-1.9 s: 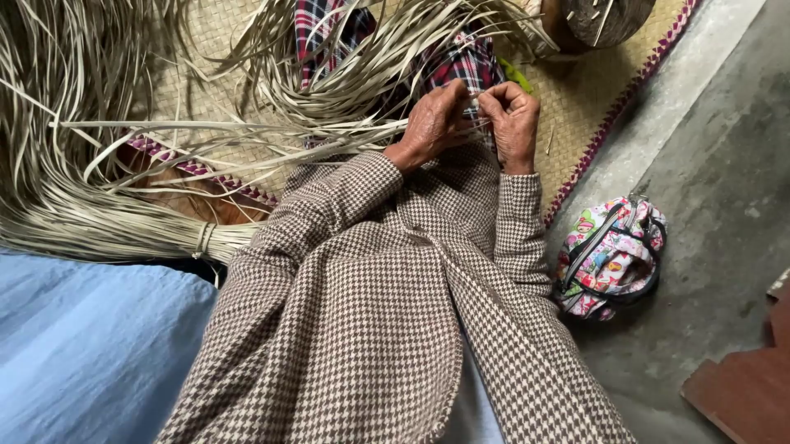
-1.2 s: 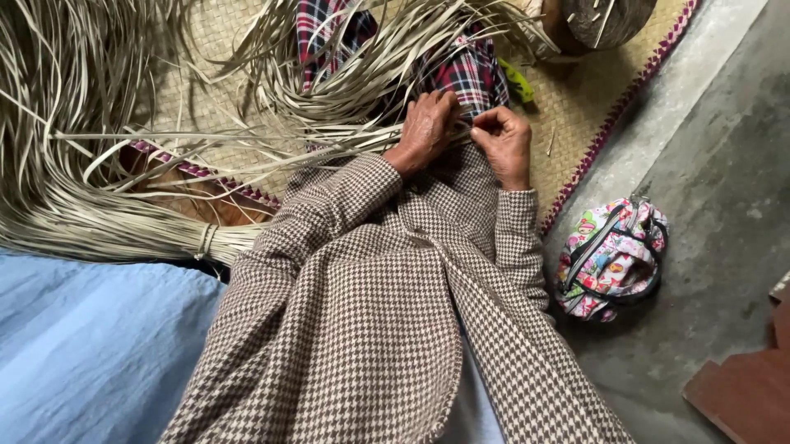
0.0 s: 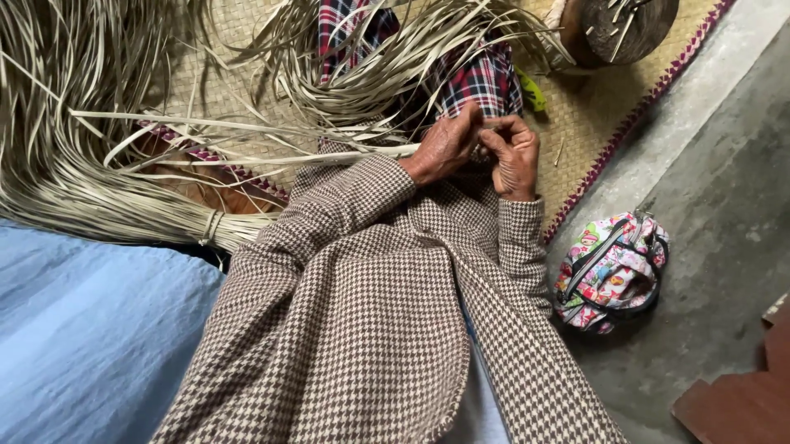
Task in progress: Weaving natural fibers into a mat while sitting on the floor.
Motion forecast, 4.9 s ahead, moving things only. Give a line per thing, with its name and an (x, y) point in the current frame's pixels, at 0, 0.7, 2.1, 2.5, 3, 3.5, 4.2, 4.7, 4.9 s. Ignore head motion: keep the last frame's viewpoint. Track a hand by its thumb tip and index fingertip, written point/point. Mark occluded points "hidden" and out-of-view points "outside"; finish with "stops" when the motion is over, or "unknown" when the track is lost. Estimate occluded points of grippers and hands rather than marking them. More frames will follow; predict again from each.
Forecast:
loose bundle of dried fiber strips: (385, 76) (385, 76) (396, 76) (403, 80) (405, 88) (408, 89) (409, 96) (432, 104) (439, 99)
small bunch of pale fiber strips: (327, 143) (325, 141) (353, 138) (365, 130) (383, 119) (377, 119) hidden hidden hidden
left hand: (480, 130)/(480, 124) (463, 147)/(465, 143) (406, 156)/(387, 75) (379, 147)/(373, 67) (369, 130)/(372, 97) (365, 115)/(370, 96) (371, 123)/(369, 100) (371, 116)/(372, 100) (371, 111)/(387, 85)
right hand: (481, 128)/(489, 122) (484, 133)/(487, 132) (498, 153)/(498, 146) (508, 161)/(503, 157) (559, 102)/(551, 91) outside (391, 48)/(424, 69) (581, 47)/(585, 74) (601, 69)/(597, 77)

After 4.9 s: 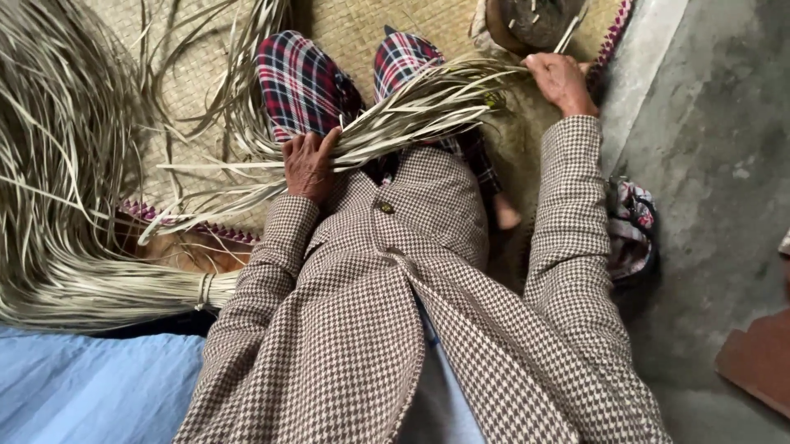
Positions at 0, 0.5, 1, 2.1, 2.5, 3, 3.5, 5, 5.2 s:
loose bundle of dried fiber strips: (389, 126) (398, 123) (397, 122) (391, 125) (385, 132) (378, 146) (334, 159) stops
thin sheaf of long fiber strips: hidden hidden hidden (423, 93) (461, 83) (496, 103) (555, 136) (335, 112) (405, 127)
left hand: (330, 153)/(337, 127) (327, 160)/(337, 132) (329, 160)/(338, 134) (329, 163)/(337, 136) (331, 156)/(336, 138) (335, 166)/(339, 144) (356, 176)/(324, 104) (167, 121)/(171, 123) (287, 123)/(263, 102)
right hand: (529, 58)/(530, 66) (579, 63)/(567, 65) (525, 60)/(530, 58) (525, 40)/(532, 49) (578, 38)/(589, 45) unknown

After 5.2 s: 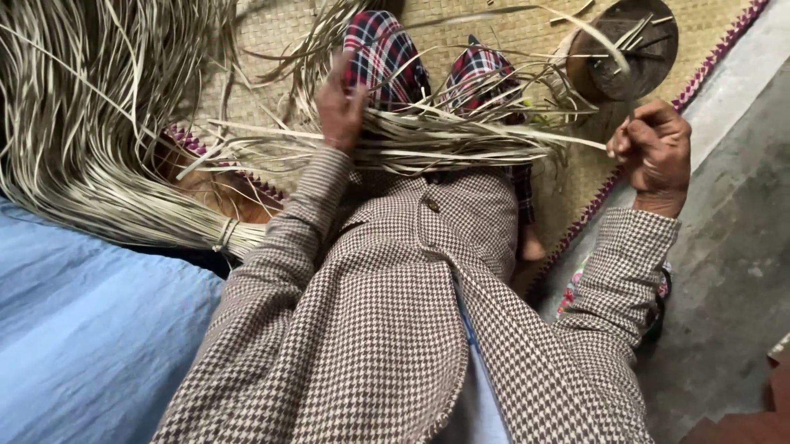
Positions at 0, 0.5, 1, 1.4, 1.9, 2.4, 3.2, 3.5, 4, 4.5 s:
thin sheaf of long fiber strips: (475, 126) (605, 187) (509, 157) (417, 129) (368, 130) (356, 130) (399, 133) (417, 120) (297, 120) (318, 80)
left hand: (359, 85)/(344, 58) (391, 110)/(389, 83) (509, 154)/(524, 147) (359, 106)/(363, 106) (180, 104)/(187, 115) (11, 92)/(28, 103) (389, 128)/(385, 131) (312, 97)/(314, 103) (405, 129)/(407, 128) (414, 186)/(414, 160)
right hand: (632, 122)/(639, 121) (761, 157)/(754, 147) (540, 159)/(533, 154) (465, 153)/(465, 160) (534, 163)/(547, 161) (620, 151)/(636, 161) (566, 128)/(575, 141) (657, 125)/(645, 124) (438, 151)/(428, 116) (433, 140)/(433, 142)

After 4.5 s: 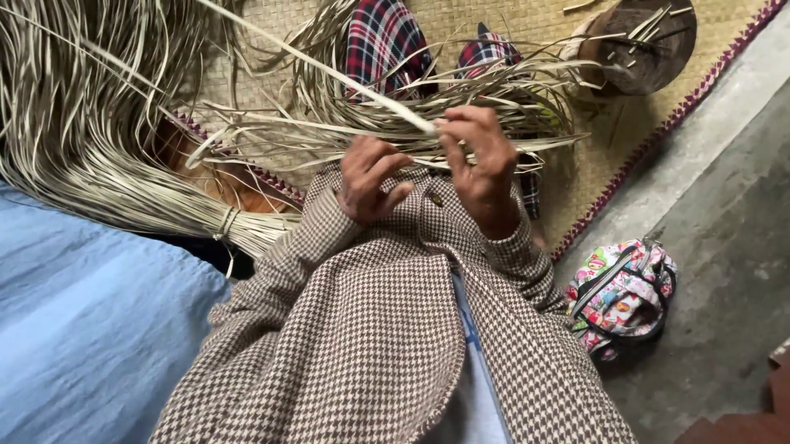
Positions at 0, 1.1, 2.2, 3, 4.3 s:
thin sheaf of long fiber strips: (321, 67) (320, 149) (362, 141) (368, 139) (393, 133)
left hand: (416, 180)/(417, 153) (254, 111)/(263, 107) (275, 123)/(264, 119) (264, 112)/(259, 116) (261, 114)/(261, 112)
right hand: (438, 133)/(437, 135) (509, 194)/(512, 192) (587, 155)/(591, 161) (566, 157)/(571, 159) (572, 140)/(578, 132)

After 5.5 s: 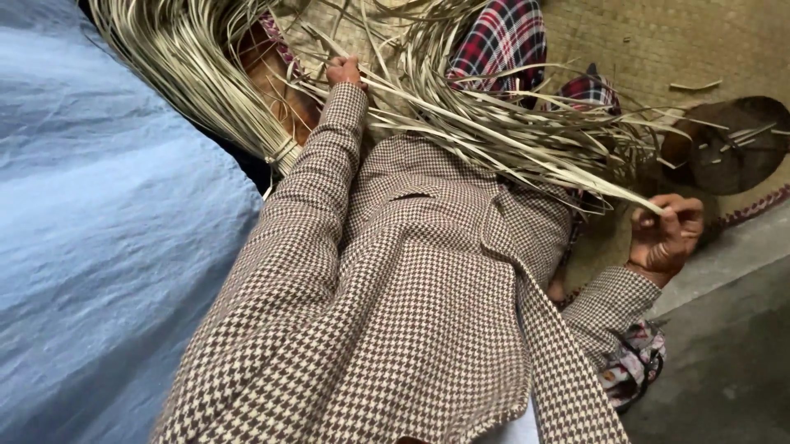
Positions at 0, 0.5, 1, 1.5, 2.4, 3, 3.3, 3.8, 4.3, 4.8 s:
thin sheaf of long fiber strips: (469, 128) (465, 131) (476, 150) (499, 141) (500, 165) (590, 161) (588, 135) (593, 48) (584, 124) (583, 123)
left hand: (355, 58)/(352, 63) (348, 64)/(343, 65) (349, 73)/(346, 72) (337, 54)/(331, 61) (588, 230)/(604, 222) (550, 156)/(537, 161) (531, 126)/(510, 127) (553, 111)/(533, 110) (606, 218)/(594, 218) (592, 233)/(584, 236)
right hand: (670, 212)/(677, 212) (656, 210)/(665, 209) (648, 225)/(665, 209) (654, 226)/(663, 221) (618, 235)/(609, 236) (671, 230)/(671, 230) (591, 232)/(597, 233) (626, 250)/(628, 237) (617, 232)/(612, 230) (617, 226)/(603, 226)

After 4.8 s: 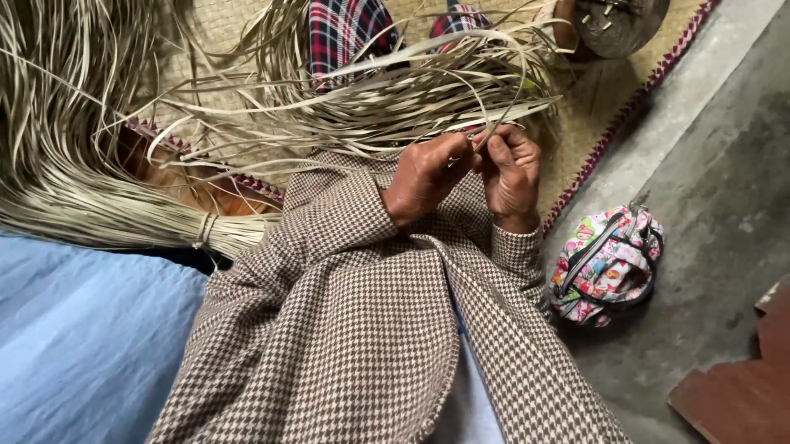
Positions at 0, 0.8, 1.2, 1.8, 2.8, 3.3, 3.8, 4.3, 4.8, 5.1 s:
thin sheaf of long fiber strips: (401, 57) (426, 78) (358, 100) (393, 107) (394, 120) (390, 118) (392, 124) (376, 131) (328, 141) (313, 124)
left hand: (473, 155)/(465, 162) (468, 170)/(482, 161) (462, 171)/(460, 170) (498, 118)/(511, 104) (493, 133)/(499, 114) (489, 126)/(493, 116) (503, 137)/(505, 124) (474, 149)/(480, 148) (432, 136)/(438, 109) (401, 128)/(400, 124)
right hand: (492, 136)/(483, 141) (481, 178)/(479, 192) (548, 134)/(522, 147) (540, 111)/(552, 107) (502, 127)/(515, 120) (507, 146)/(513, 134) (490, 133)/(511, 124) (486, 163)/(498, 100) (412, 145)/(401, 81) (377, 118)/(362, 95)

